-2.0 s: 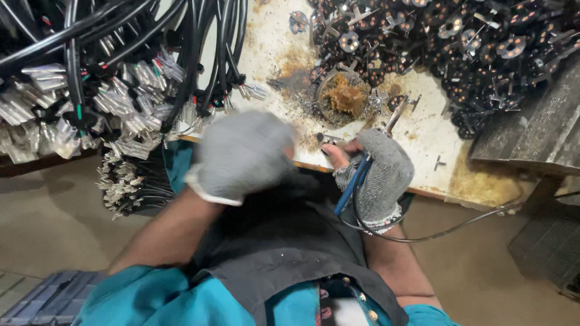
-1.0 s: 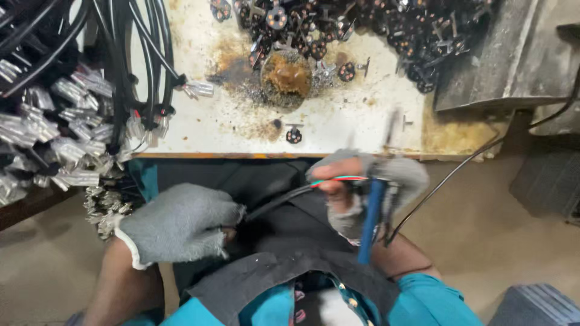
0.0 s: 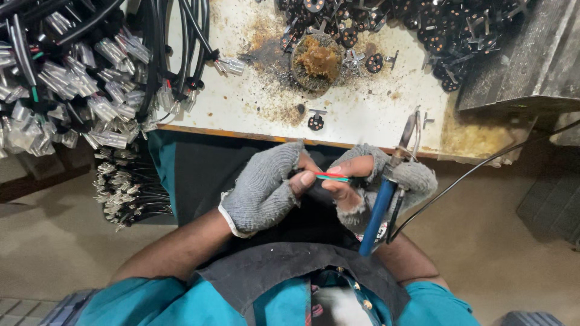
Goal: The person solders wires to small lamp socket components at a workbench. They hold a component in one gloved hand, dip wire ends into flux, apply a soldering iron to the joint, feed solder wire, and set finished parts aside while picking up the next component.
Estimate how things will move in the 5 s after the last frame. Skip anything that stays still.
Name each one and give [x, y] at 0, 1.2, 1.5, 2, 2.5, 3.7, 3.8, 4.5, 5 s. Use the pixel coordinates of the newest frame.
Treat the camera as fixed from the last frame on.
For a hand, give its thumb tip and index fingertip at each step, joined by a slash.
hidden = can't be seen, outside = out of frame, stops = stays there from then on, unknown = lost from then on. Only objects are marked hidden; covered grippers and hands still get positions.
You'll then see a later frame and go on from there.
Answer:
blue-handled soldering iron: [390, 181] [380, 165] [387, 154] [359, 141] [353, 141] [356, 180] [347, 179] [356, 176] [352, 179]
black cable with red and green wires: [295, 175] [275, 159] [280, 149] [265, 84] [266, 127] [292, 135] stops
left hand: [314, 180]/[312, 172] [310, 171]/[303, 159] [306, 143]/[298, 135] [297, 88]/[278, 83] [296, 135]/[291, 124] [303, 141]/[301, 127] [305, 144]/[302, 128] [304, 145]/[304, 126] [303, 147]/[307, 122]
right hand: [323, 183]/[336, 175] [327, 162]/[328, 156] [337, 139]/[341, 136] [321, 129]/[331, 126] [310, 138]/[324, 123] [336, 175]/[338, 160] [330, 181]/[329, 169] [343, 171]/[345, 161] [336, 175]/[337, 163]

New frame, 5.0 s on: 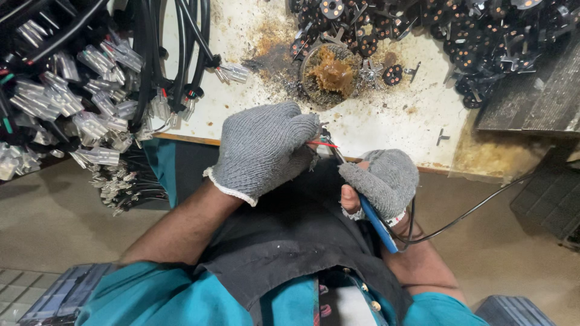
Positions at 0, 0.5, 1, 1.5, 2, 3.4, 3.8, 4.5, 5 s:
blue-handled soldering iron: [357, 188] [358, 188] [365, 191] [354, 189] [362, 191] [376, 142] [383, 177] stops
black cable with red and green wires: [297, 144] [298, 144] [299, 143] [298, 143] [299, 142] [301, 142] [283, 172] [295, 172] [287, 171]
left hand: [308, 154]/[313, 130] [310, 153]/[310, 133] [309, 155]/[312, 132] [310, 153]/[314, 129] [310, 151]/[314, 128] [312, 147]/[312, 127] [311, 179]/[306, 161] [306, 183]/[315, 170] [316, 181]/[306, 173]
right hand: [340, 182]/[342, 171] [343, 181]/[345, 169] [349, 184]/[351, 170] [335, 186]/[338, 174] [339, 185]/[345, 171] [339, 138]/[375, 114] [336, 176]/[355, 159] [332, 177]/[347, 176] [338, 178]/[364, 167]

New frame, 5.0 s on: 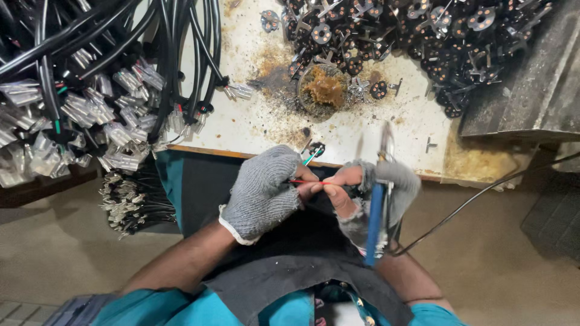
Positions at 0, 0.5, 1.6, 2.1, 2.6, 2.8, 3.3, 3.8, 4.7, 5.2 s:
blue-handled soldering iron: [380, 186] [394, 155] [389, 159] [379, 183] [345, 169] [349, 169] [347, 170] [349, 190] [340, 203] [341, 201]
black cable with red and green wires: [288, 181] [258, 94] [260, 96] [286, 179] [279, 166] [280, 160] [287, 157] [291, 156] stops
round black socket disc: [316, 149] [278, 63] [282, 63] [328, 160] [313, 149] [313, 148] [312, 145] stops
left hand: [316, 190]/[306, 182] [291, 94]/[277, 94] [291, 102]/[275, 99] [315, 196]/[304, 192] [300, 167]/[293, 156] [300, 162]/[294, 152] [304, 154]/[297, 148] [308, 150]/[297, 147] [303, 163]/[298, 152] [304, 156]/[298, 153]
right hand: [335, 185]/[359, 175] [349, 137]/[356, 138] [344, 139]/[353, 142] [330, 173]/[336, 155] [318, 153]/[316, 138] [316, 157]/[326, 156] [321, 155]/[318, 141] [329, 201]/[337, 165] [326, 196]/[338, 213] [330, 186]/[335, 205]

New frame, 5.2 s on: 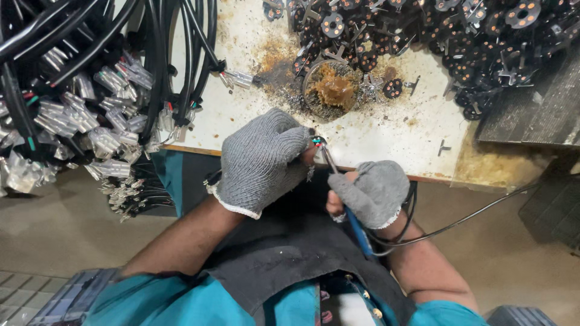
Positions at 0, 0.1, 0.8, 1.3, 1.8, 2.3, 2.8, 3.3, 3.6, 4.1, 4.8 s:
blue-handled soldering iron: [344, 197] [355, 199] [346, 202] [346, 199] [431, 152] [429, 60] [384, 165] [361, 165] [383, 155] [361, 159] [375, 158]
black cable with red and green wires: [297, 156] [297, 158] [297, 157] [297, 158] [299, 156] [298, 154] [298, 154] [298, 152] [298, 152] [272, 160] hidden
round black socket disc: hidden hidden hidden hidden hidden hidden [352, 146] hidden hidden hidden [332, 144]
left hand: [308, 155]/[301, 152] [309, 151]/[301, 148] [307, 158]/[303, 151] [307, 160]/[302, 153] [311, 149]/[302, 147] [313, 147]/[305, 143] [312, 144]/[305, 142] [312, 147]/[303, 142] [309, 147]/[302, 141] [257, 175]/[256, 151] [271, 325]/[262, 303]
right hand: [333, 182]/[338, 201] [338, 191]/[341, 185] [328, 187]/[338, 205] [329, 189]/[339, 205] [411, 150]/[436, 132] [408, 55]/[428, 34] [365, 157]/[365, 161] [337, 144]/[340, 144] [342, 135]/[356, 130] [327, 145]/[337, 142] [334, 143]/[340, 141]

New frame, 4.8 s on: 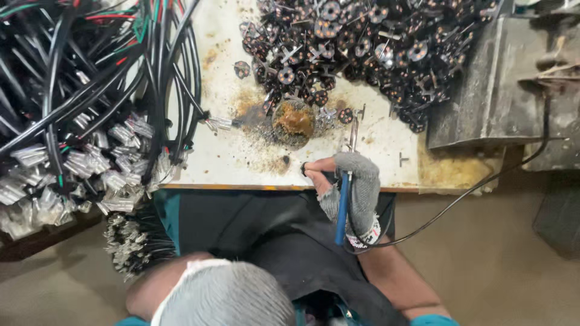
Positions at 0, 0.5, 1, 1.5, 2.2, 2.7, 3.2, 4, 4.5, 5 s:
blue-handled soldering iron: [347, 177] [342, 181] [380, 145] [366, 190] [346, 93] [349, 197] [382, 126] [339, 189] [335, 178] [338, 183]
round black socket disc: [306, 168] [306, 169] [308, 169] [308, 169] [308, 169] [308, 169] [308, 169] [307, 171] [322, 151] [313, 156]
round black socket disc: [345, 115] [345, 115] [345, 115] [309, 185] hidden hidden hidden hidden hidden hidden
left hand: outside/[256, 320] outside [287, 219]/[282, 205] [301, 199]/[298, 177] [296, 199]/[285, 183] [280, 196]/[279, 182] [296, 214]/[295, 193] [241, 196]/[234, 167] [293, 208]/[283, 198] [169, 122]/[137, 124]
right hand: [310, 169]/[314, 166] [309, 171]/[312, 166] [338, 143]/[357, 127] [324, 177]/[331, 169] [319, 101]/[336, 74] [310, 203]/[312, 192] [363, 116]/[376, 102] [309, 174]/[313, 164] [318, 167]/[322, 165] [305, 168]/[313, 174]

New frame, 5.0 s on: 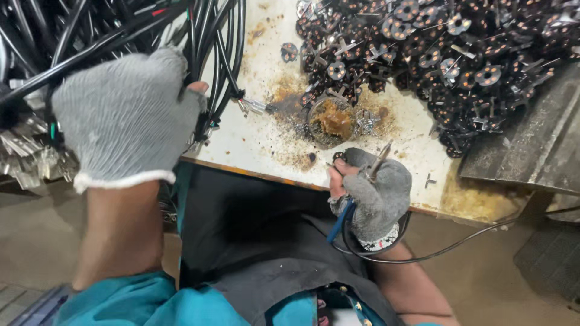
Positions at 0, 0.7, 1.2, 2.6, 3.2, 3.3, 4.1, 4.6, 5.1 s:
blue-handled soldering iron: [360, 192] [399, 218] [377, 230] [387, 213] [363, 184] [363, 186] [360, 214] [353, 225] [343, 226]
black cable with red and green wires: hidden [294, 203] [282, 220] [284, 208] [283, 134] [280, 136] [295, 179] [301, 182] [302, 184]
round black socket disc: [340, 158] [339, 160] [339, 160] [339, 160] [334, 165] [327, 167] stops
left hand: [198, 92]/[165, 88] [269, 220]/[268, 212] [285, 238]/[295, 211] [307, 210]/[301, 202] [314, 136]/[302, 131] [309, 139]/[298, 136] [310, 188]/[309, 174] stops
right hand: [328, 169]/[336, 177] [342, 214]/[345, 204] [325, 225]/[325, 214] [331, 207]/[342, 204] [342, 175]/[339, 159] [336, 176]/[337, 168] [338, 232]/[350, 194] [337, 212]/[337, 204] [329, 211]/[336, 227]

